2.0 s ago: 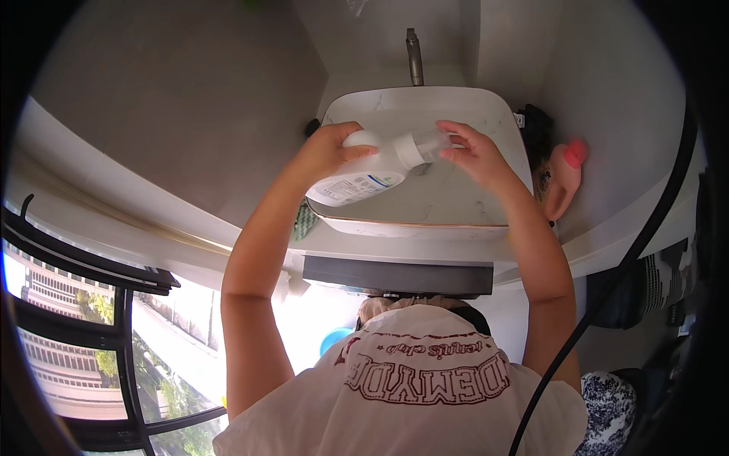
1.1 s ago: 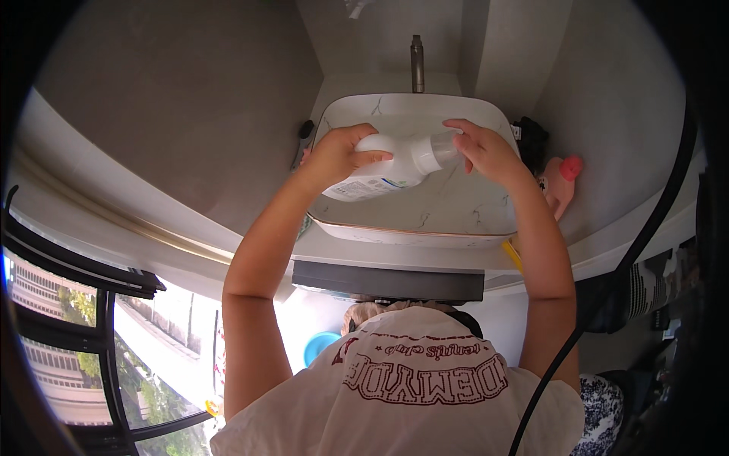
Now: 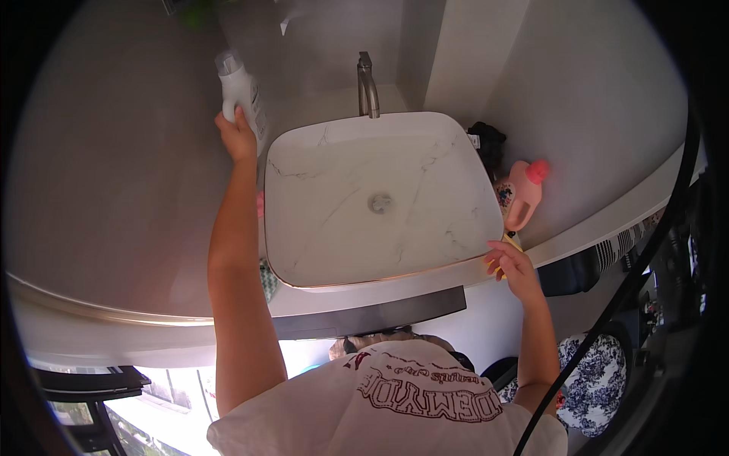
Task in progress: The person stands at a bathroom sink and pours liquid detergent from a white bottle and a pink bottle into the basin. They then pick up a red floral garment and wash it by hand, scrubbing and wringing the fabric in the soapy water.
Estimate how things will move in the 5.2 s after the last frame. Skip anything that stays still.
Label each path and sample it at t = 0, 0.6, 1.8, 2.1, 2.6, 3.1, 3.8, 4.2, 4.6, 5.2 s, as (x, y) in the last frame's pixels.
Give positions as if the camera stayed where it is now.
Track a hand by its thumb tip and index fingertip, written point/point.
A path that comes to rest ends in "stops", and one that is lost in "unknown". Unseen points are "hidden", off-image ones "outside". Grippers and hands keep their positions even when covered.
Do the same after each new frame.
white detergent bottle: (241, 103) (255, 116) (261, 122) stops
clear bottle cap: (228, 63) (244, 90) (253, 93) stops
pink detergent bottle: (521, 196) (521, 196) (531, 181) (562, 171) (472, 251) (463, 230) (470, 227) (476, 222) stops
pink bottle cap: (539, 171) (539, 171) (556, 152) (586, 117) (453, 218) (414, 189) (347, 180) (338, 195) (349, 197) (403, 161)
left hand: (240, 106)/(228, 109) (252, 126)/(244, 126) (279, 189)/(259, 156) (376, 190)/(356, 141) (464, 212)/(451, 185) (431, 198)/(411, 192) (365, 172)/(351, 186) (352, 186)/(339, 198) (365, 187)/(350, 199) (414, 148)/(401, 164)
right hand: (501, 256)/(490, 245) (522, 257)/(515, 250) (543, 183)/(541, 182) (580, 179)/(578, 169) (489, 246)/(493, 234) (473, 225)/(483, 213) (472, 219)/(483, 204) (472, 212)/(485, 197) (472, 208)/(485, 193) (481, 207)/(487, 197)

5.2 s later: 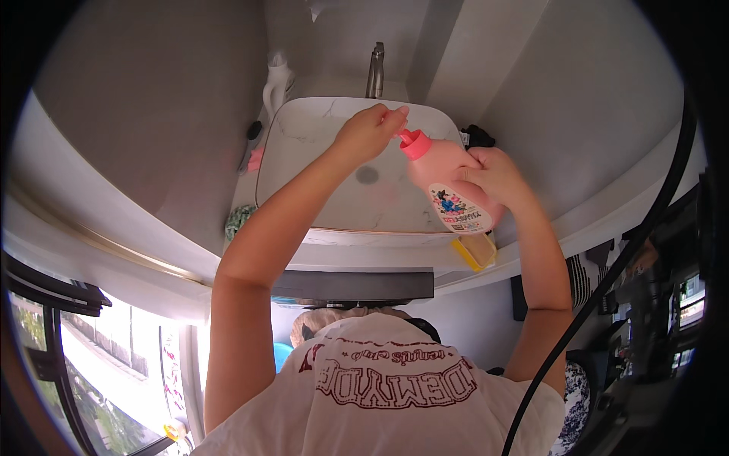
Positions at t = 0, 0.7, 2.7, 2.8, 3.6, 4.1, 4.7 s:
pink detergent bottle: (451, 185) (450, 190) (484, 206) (491, 199) (496, 180) (493, 186) (494, 189)
pink bottle cap: (394, 122) (414, 136) (465, 157) (473, 143) (510, 145) (511, 158) (514, 163)
left hand: (405, 113)/(393, 129) (419, 127)/(400, 132) (431, 184)/(441, 139) (432, 174)/(437, 122) (337, 208)/(335, 188) (395, 236)/(397, 226) (384, 178)/(380, 163)
right hand: (458, 176)/(465, 172) (456, 188)/(463, 181) (490, 209)/(497, 201) (500, 199)/(506, 193) (501, 181)/(503, 186) (497, 191)/(499, 196) (496, 216)/(510, 206)

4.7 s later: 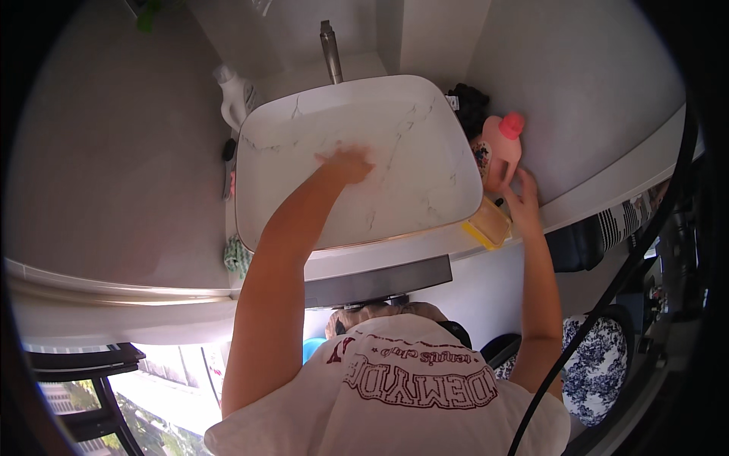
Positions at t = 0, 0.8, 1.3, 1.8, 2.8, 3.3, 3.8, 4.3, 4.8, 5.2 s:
red floral garment: hidden hidden (547, 388) (547, 388) (547, 388) (547, 388) (547, 388) (557, 390) (627, 423) (621, 394)
left hand: (372, 166)/(365, 150) (392, 215)/(387, 192) unknown
right hand: (505, 185)/(519, 169) (494, 199)/(507, 172) (486, 223)/(498, 195) (471, 228)/(481, 207) (458, 293)/(477, 274) (502, 334)/(520, 323) (509, 378)/(508, 391) (528, 389)/(527, 388) (633, 427)/(641, 418) (594, 433)/(600, 423)

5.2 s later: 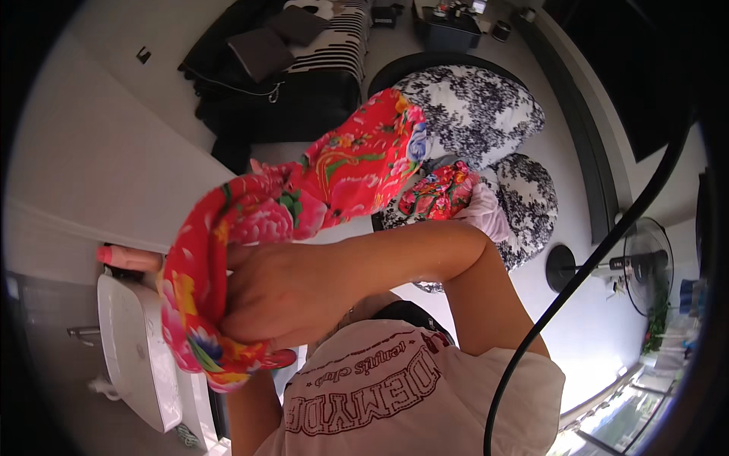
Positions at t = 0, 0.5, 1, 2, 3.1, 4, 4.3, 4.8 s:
red floral garment: (285, 205) (195, 327) (123, 367) (130, 362) (126, 356) (144, 350) (145, 353) (150, 355)
left hand: (277, 288)/(269, 266) (202, 297)/(204, 281) (95, 395)/(90, 380) (155, 359)/(131, 351) (141, 362)/(134, 357) (151, 345)/(147, 343) (138, 350)/(133, 347) (148, 349)/(141, 349)
right hand: (253, 346)/(239, 327) (222, 313)/(186, 283) (98, 340)/(93, 335) (158, 349)/(133, 344) (148, 342)/(144, 337) (152, 345)/(140, 333) (140, 337)/(142, 325) (154, 349)/(142, 340)

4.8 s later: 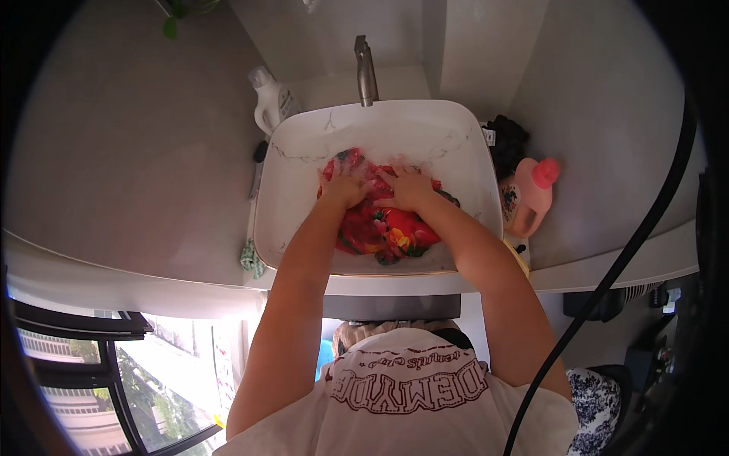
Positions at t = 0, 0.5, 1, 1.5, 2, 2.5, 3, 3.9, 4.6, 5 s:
red floral garment: (383, 211) (384, 199) (377, 203) (392, 185) (383, 182) (384, 177) (386, 159) (373, 189) (378, 207) (382, 203)
left hand: (373, 184)/(363, 164) (352, 150)/(372, 158) (360, 160)/(373, 157) (358, 159)/(338, 145) (379, 193)/(375, 179) (391, 190)/(378, 160) (324, 157)/(332, 148) (394, 194)/(374, 166) (356, 153)/(363, 155) (364, 145)/(387, 153)
right hand: (381, 200)/(383, 172) (367, 171)/(370, 168) (356, 168)/(363, 169) (409, 154)/(426, 137) (393, 210)/(389, 179) (399, 154)/(405, 159) (442, 97)/(432, 104) (401, 176)/(408, 169) (335, 186)/(351, 182) (385, 140)/(398, 152)

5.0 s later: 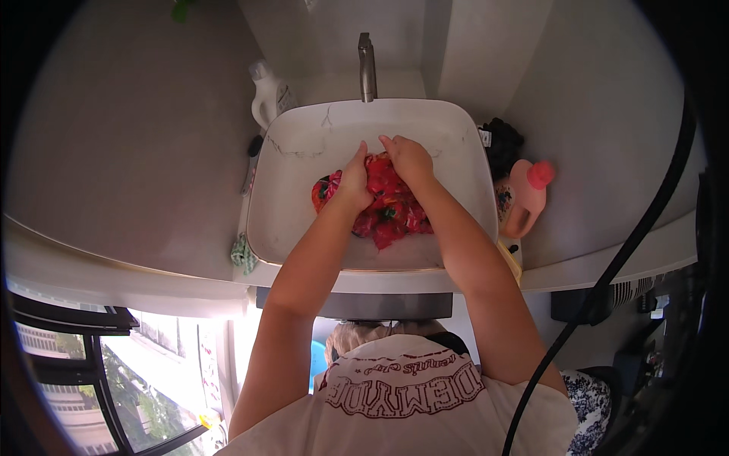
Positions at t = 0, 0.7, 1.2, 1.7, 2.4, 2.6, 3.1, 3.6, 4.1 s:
red floral garment: (378, 202) (375, 186) (380, 198) (384, 186) (367, 168) (357, 157) (376, 183) stops
left hand: (364, 144)/(386, 153) (343, 135)/(353, 154) (350, 144)/(366, 150) (348, 142)/(365, 144) (280, 135)/(287, 133) (258, 135)/(265, 134) (317, 156)/(303, 140) (379, 206)/(365, 166) (360, 179)/(360, 171)
right hand: (384, 140)/(396, 153) (390, 150)/(386, 163) (338, 186)/(356, 186) (396, 154)/(413, 158) (466, 114)/(452, 115) (482, 82)/(467, 78) (449, 141)/(447, 130) (390, 212)/(398, 168) (394, 181)/(401, 170)

